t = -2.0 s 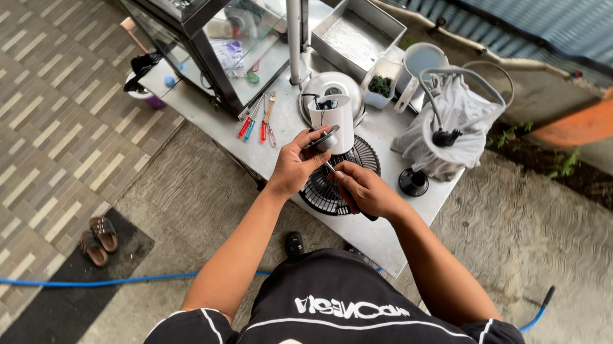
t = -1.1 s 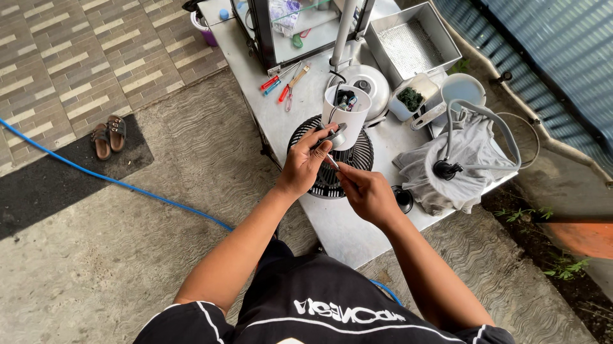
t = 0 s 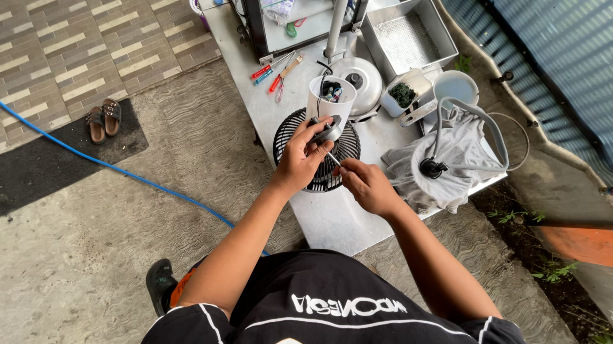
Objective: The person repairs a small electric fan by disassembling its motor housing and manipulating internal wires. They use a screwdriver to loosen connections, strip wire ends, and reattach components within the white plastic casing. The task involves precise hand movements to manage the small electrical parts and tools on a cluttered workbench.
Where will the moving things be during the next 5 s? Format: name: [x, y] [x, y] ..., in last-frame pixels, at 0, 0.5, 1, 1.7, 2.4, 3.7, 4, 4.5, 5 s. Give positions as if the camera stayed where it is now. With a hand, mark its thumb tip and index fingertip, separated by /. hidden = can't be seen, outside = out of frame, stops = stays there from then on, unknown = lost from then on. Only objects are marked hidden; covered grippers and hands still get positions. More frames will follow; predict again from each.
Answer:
dark-handled screwdriver: [344, 169] [348, 161] [342, 164] [344, 159] stops
small round silver motor: [331, 131] [336, 121] [337, 120] [333, 112] [331, 113] [333, 114] [331, 113] [326, 114] [327, 117]
black round mounting plate: [324, 129] [329, 119] [330, 117] [326, 110] [324, 111] [325, 111] [324, 110] [320, 112] [320, 115]
left hand: [332, 142]/[331, 121] [337, 134]/[337, 113] [335, 129]/[339, 112] [331, 122]/[335, 106] [329, 122]/[332, 104] [326, 120]/[334, 105] [323, 118]/[331, 103] [319, 120]/[328, 105] [320, 122]/[328, 107]
right hand: [344, 169]/[337, 174] [346, 166]/[342, 152] [341, 172]/[331, 151] [342, 171]/[342, 151] [341, 171]/[343, 150] [341, 171]/[340, 149] [341, 166]/[339, 162] [341, 168]/[345, 154] [333, 171]/[342, 161]

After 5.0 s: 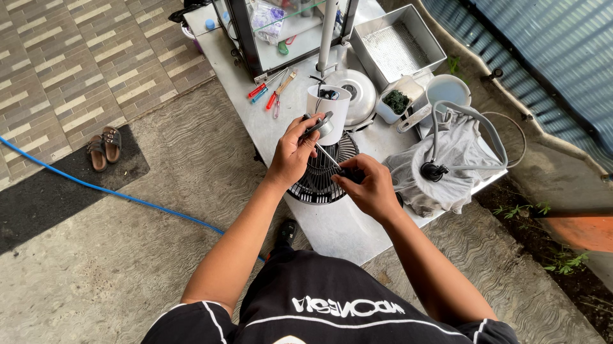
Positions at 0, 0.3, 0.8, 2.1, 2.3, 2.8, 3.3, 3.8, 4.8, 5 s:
small round silver motor: [324, 127] [321, 125] [323, 128] [322, 126] [324, 129] [329, 129] [331, 129] [331, 130] [327, 114] [316, 104]
black round mounting plate: [317, 125] [314, 124] [315, 127] [315, 125] [317, 127] [322, 127] [324, 127] [324, 128] [315, 115] [303, 101]
left hand: [317, 132]/[325, 117] [316, 131]/[322, 115] [317, 132]/[324, 116] [326, 135]/[323, 118] [329, 137]/[326, 119] [330, 138]/[331, 119] [321, 135]/[333, 119] [320, 137]/[328, 123] [318, 129]/[323, 119] [302, 125]/[317, 115]
right hand: [334, 179]/[342, 169] [335, 176]/[333, 160] [339, 173]/[330, 152] [333, 165]/[327, 149] [328, 170]/[325, 147] [332, 157]/[330, 133] [331, 155]/[342, 122] [331, 153]/[340, 124] [327, 137]/[324, 128] [322, 131]/[316, 123]

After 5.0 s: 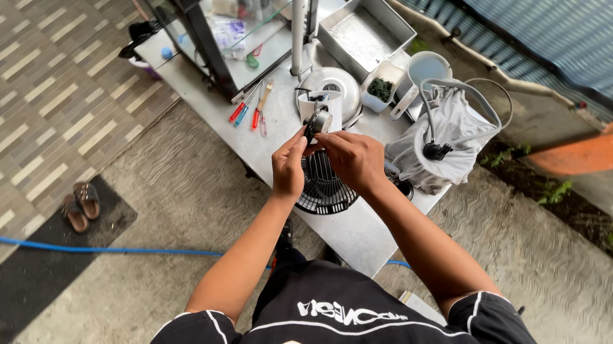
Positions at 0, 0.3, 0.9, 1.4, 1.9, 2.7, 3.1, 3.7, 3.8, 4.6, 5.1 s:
dark-handled screwdriver: hidden hidden [352, 154] [358, 144] [381, 158] [324, 132] [320, 135] [292, 115] [287, 111] [246, 82] [270, 134]
small round silver motor: [323, 121] [311, 117] [299, 113] [292, 108] [276, 103] [281, 119] [277, 112] stops
black round mounting plate: [313, 124] [303, 120] [295, 117] [292, 116] [278, 108] [284, 127] [279, 123] stops
left hand: [301, 140]/[312, 125] [297, 136]/[307, 124] [289, 134]/[299, 128] [283, 130]/[292, 125] [268, 120]/[279, 119] [276, 135]/[279, 141] [274, 127]/[267, 138] [170, 29]/[168, 23] [159, 16]/[160, 8] [211, 79]/[216, 68] [269, 143]/[271, 133]
right hand: [326, 142]/[318, 136] [317, 142]/[307, 132] [289, 137]/[291, 129] [295, 130]/[300, 127] [321, 134]/[326, 132] [281, 106]/[287, 104] [280, 104]/[287, 103] [216, 23]/[221, 20] [190, 15]/[192, 6] [264, 35]/[254, 41] [302, 108]/[306, 102]

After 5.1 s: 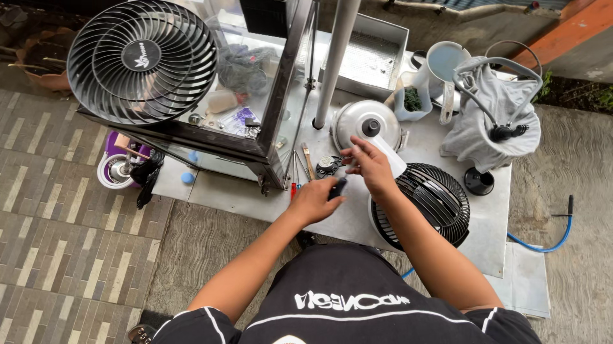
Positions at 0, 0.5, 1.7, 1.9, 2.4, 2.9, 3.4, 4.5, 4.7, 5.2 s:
small round silver motor: [326, 162] [326, 162] [328, 160] [327, 154] [349, 155] [350, 148] [360, 144] [323, 157] hidden hidden
black round mounting plate: [328, 168] [328, 168] [327, 165] [326, 161] [338, 157] [338, 151] [321, 148] [304, 171] [302, 174] [314, 177]
left hand: [343, 198]/[335, 186] [309, 184]/[299, 181] [318, 166]/[316, 157] [313, 162]/[317, 159] [327, 164]/[330, 168] [339, 158]/[341, 140] [310, 148]/[328, 136] [286, 167]/[312, 161] [278, 166]/[311, 164] [292, 170]/[319, 170]
right hand: [357, 149]/[351, 139] [340, 172]/[340, 155] [367, 164]/[366, 138] [365, 162]/[364, 135] [345, 172]/[345, 139] [348, 162]/[351, 136] [352, 158]/[359, 132] [331, 164]/[323, 147] [330, 162]/[330, 160] [328, 158]/[324, 150]

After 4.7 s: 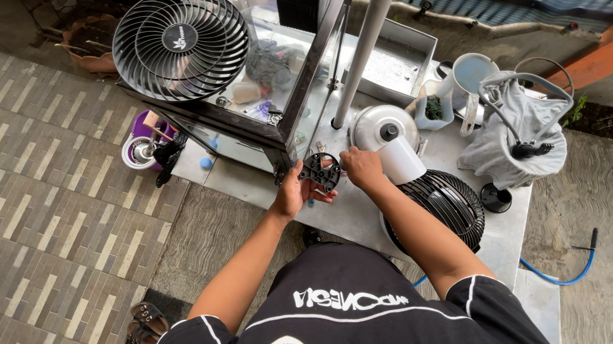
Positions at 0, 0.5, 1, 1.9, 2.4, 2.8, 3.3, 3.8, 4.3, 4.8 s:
small round silver motor: hidden hidden hidden [326, 163] [326, 163] [347, 158] [361, 155] [357, 158] [355, 159] [348, 164]
black round mounting plate: [321, 172] [332, 176] [363, 170] [269, 55] [278, 38] stops
fan body with white housing and black grille: [427, 199] [427, 199] [427, 199] [427, 199] [427, 199] [427, 199] [438, 187] [441, 186] [449, 191] [458, 194]
left hand: [299, 161]/[330, 163] [312, 166]/[339, 169] [352, 163]/[363, 172] [245, 88]/[243, 75] [257, 98]/[258, 87] [343, 158]/[343, 156] [362, 165]/[363, 148] [358, 169]/[357, 150] [361, 171]/[360, 151] [349, 161]/[352, 161]
right hand: [348, 164]/[347, 162] [347, 159]/[344, 151] [374, 164]/[369, 154] [292, 58]/[286, 55] [302, 69]/[291, 60] [383, 95]/[382, 90] [410, 177]/[434, 147] [405, 184]/[431, 149] [417, 200]/[429, 158] [427, 207]/[432, 161]

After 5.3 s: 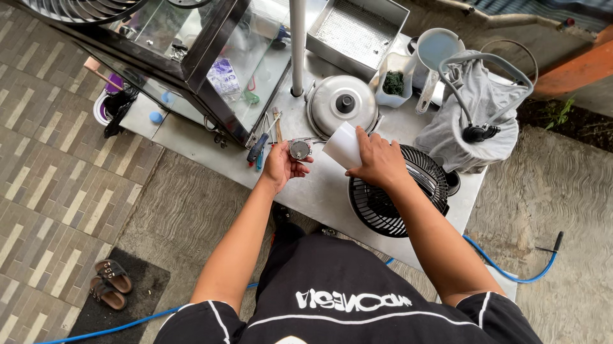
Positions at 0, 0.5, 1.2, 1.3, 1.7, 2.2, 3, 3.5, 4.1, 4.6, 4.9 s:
small round silver motor: [300, 150] [312, 150] [345, 150] [348, 149] [356, 156] [384, 174] [396, 164] [409, 165] [446, 178] [483, 187] [536, 193]
fan body with white housing and black grille: [385, 178] [389, 180] [402, 182] [403, 181] [410, 183] [423, 194] [439, 193] [442, 192] [443, 195] [443, 195] [433, 195]
left hand: [285, 141]/[308, 147] [305, 155]/[314, 142] [347, 169]/[353, 136] [350, 168]/[355, 136] [356, 174]/[369, 139] [407, 187]/[414, 171] [417, 172]/[421, 170] [432, 174]/[435, 163] [443, 196]/[457, 165] [471, 195]/[477, 160] [442, 184]/[437, 178]
right hand: [349, 177]/[361, 127] [364, 177]/[375, 126] [392, 193]/[421, 147] [394, 193]/[424, 147] [403, 197]/[437, 153] [416, 220]/[453, 178] [456, 215]/[461, 171] [447, 187]/[450, 186] [465, 197]/[483, 186] [465, 199]/[483, 170] [522, 195]/[516, 172]

